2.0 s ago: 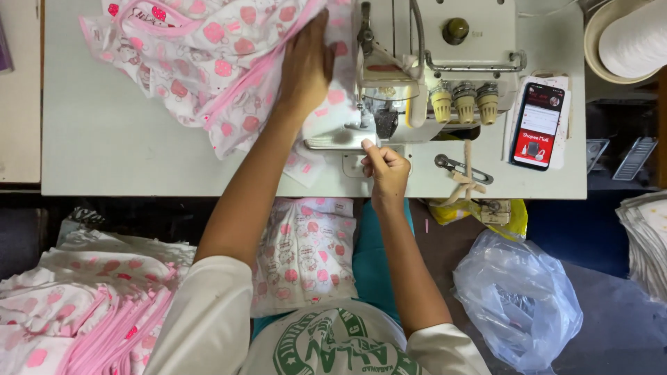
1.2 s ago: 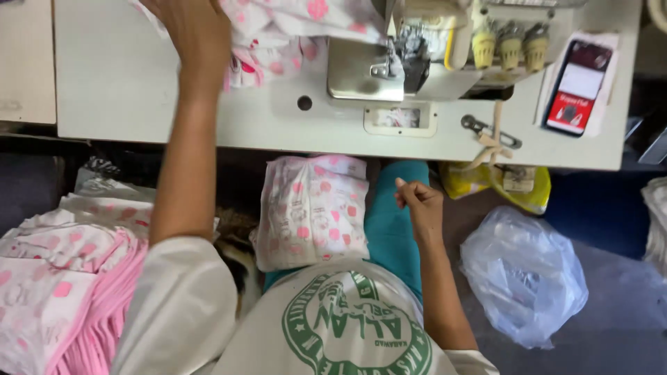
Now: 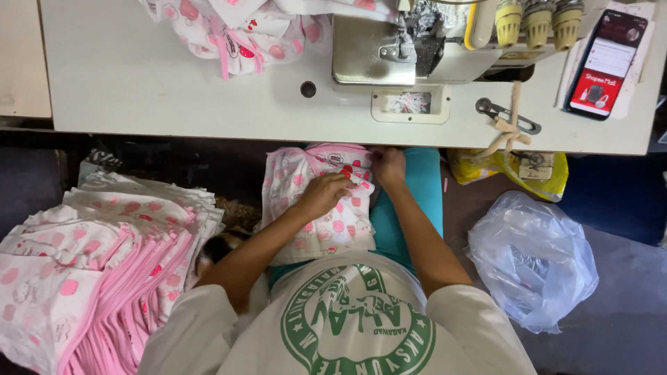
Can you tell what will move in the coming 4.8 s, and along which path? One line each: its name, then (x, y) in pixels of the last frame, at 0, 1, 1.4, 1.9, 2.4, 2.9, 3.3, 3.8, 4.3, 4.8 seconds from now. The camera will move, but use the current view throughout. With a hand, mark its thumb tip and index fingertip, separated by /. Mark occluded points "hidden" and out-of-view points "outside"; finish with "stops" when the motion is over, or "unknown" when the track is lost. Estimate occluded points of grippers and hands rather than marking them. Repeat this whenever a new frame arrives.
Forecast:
white and pink printed garment with pink trim: (323, 208) (282, 231) (240, 248) (243, 267) (329, 233) (340, 165) (336, 107) (353, 111) (320, 76) (299, 75)
left hand: (351, 194)/(353, 191) (280, 164)/(272, 160) (165, 181)/(150, 186) (96, 251)/(102, 235) (238, 177)/(227, 165) (376, 19)/outside (387, 64)/(387, 57) (379, 33)/(387, 18) (262, 57)/(254, 21) (380, 52)/(369, 5)
right hand: (371, 155)/(368, 150) (329, 222)/(340, 208) (312, 240)/(315, 238) (379, 263)/(375, 252) (435, 248)/(442, 249) (408, 195)/(426, 183) (388, 114)/(389, 107) (400, 118)/(410, 118) (386, 108)/(391, 108) (387, 144)/(383, 149)

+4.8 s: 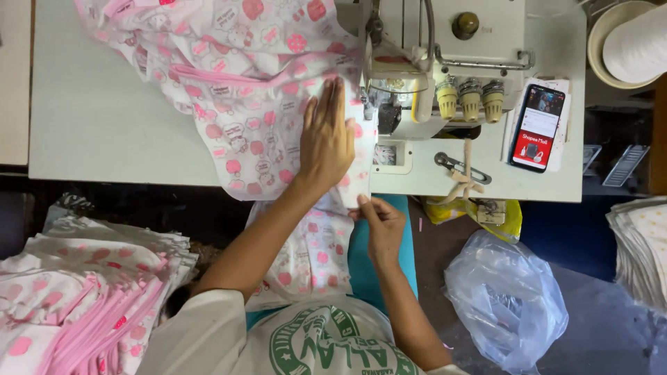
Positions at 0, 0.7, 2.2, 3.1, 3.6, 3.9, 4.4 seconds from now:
white and pink printed garment with pink trim: (279, 135) (260, 77) hidden (266, 100) stops
white and pink printed garment with pink trim: (311, 255) (311, 255) (311, 255) (297, 248) (300, 249) (302, 256) (280, 273)
left hand: (351, 117)/(341, 81) (323, 10)/outside unknown
right hand: (360, 195)/(356, 199) (372, 145)/(365, 163) (410, 234)/(405, 242) (343, 199)/(346, 194) (345, 205)/(347, 199) (339, 214)/(334, 207) (315, 251)/(315, 244)

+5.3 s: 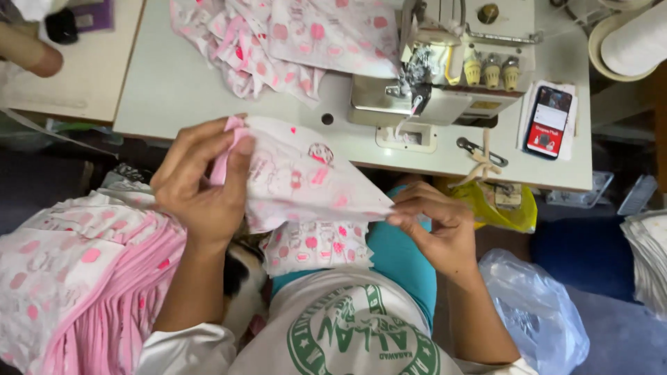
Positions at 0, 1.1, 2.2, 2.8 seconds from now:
white and pink printed garment with pink trim: (302, 175) (357, 152) (359, 112) (325, 99)
left hand: (244, 143)/(239, 141) (395, 64)/(390, 49) (371, 77)/(361, 60) (386, 116)/(383, 82)
right hand: (384, 222)/(392, 221) (406, 177)/(417, 170) (396, 124)/(394, 128) (385, 163)/(387, 171)

